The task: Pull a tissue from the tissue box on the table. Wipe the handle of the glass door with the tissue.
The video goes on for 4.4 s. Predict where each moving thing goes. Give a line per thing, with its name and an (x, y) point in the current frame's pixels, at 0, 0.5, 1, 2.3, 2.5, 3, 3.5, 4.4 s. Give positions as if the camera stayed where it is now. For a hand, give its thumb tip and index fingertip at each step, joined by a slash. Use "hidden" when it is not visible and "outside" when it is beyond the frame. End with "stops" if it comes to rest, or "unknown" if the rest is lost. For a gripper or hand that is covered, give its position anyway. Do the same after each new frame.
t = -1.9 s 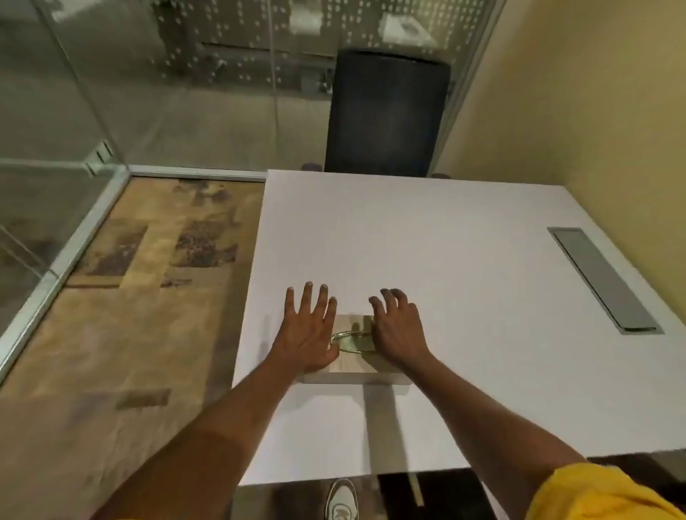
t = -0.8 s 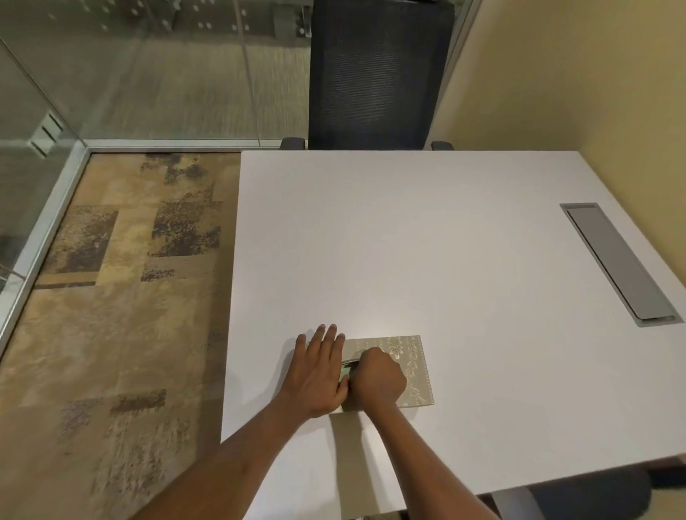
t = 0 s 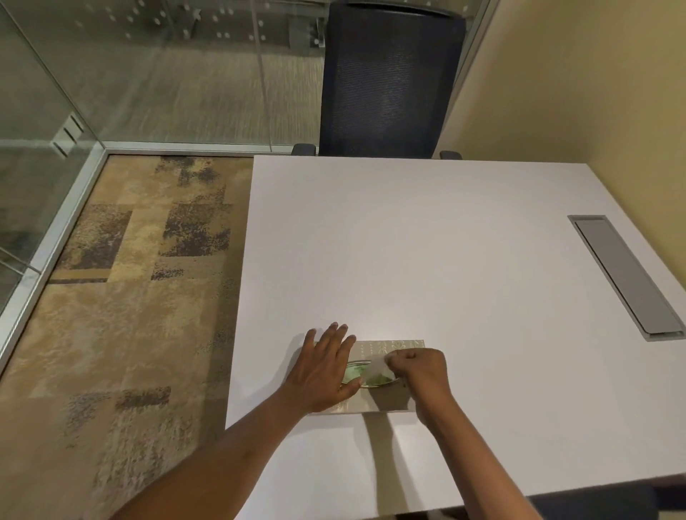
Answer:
white tissue: (377, 368) (358, 356) (140, 377) hidden hidden hidden hidden hidden
left hand: (360, 376)/(347, 340) (344, 345)/(344, 343) (130, 340)/(113, 353) unknown
right hand: (390, 369)/(405, 375) (381, 339)/(380, 342) (130, 361)/(120, 355) unknown

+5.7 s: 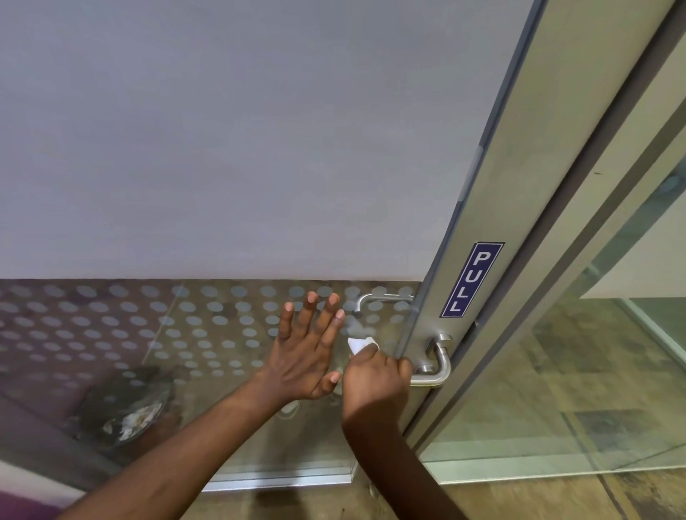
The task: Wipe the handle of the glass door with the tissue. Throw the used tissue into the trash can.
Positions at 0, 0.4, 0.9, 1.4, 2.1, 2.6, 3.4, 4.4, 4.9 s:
white tissue: (362, 346) (340, 382) (362, 398) (471, 374) (421, 376) (367, 365) (472, 396) (338, 371) (98, 431)
left hand: (346, 355)/(338, 295) (336, 354)/(334, 293) (340, 354)/(333, 297) (342, 353)/(332, 298) (345, 352)/(333, 300) (345, 351)/(333, 299) (344, 352)/(334, 298) (334, 372)/(329, 319) (89, 442)/(79, 407)
right hand: (370, 369)/(366, 378) (350, 383)/(352, 390) (367, 406)/(369, 411) (474, 386)/(472, 377) (406, 401)/(416, 366) (355, 367)/(361, 347) (456, 396)/(465, 376) (342, 371)/(324, 358) (95, 459)/(48, 471)

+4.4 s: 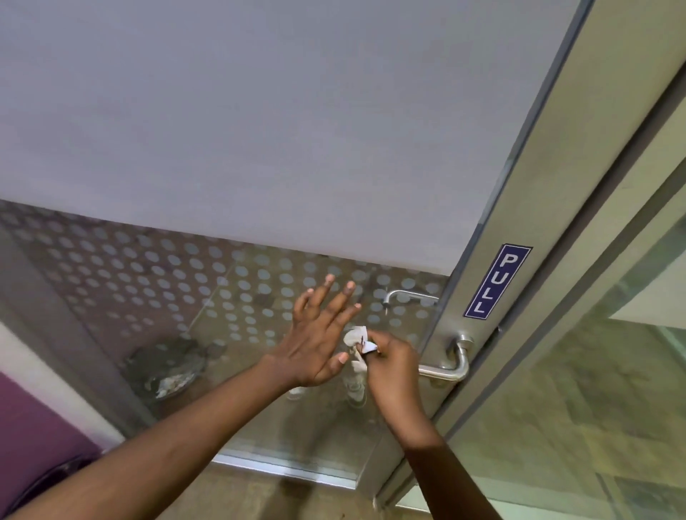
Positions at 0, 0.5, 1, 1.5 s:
white tissue: (358, 345) (161, 349) outside outside
left hand: (354, 342)/(356, 299) (153, 358)/(150, 330) outside outside
right hand: (361, 347)/(347, 331) (157, 370)/(125, 368) outside outside

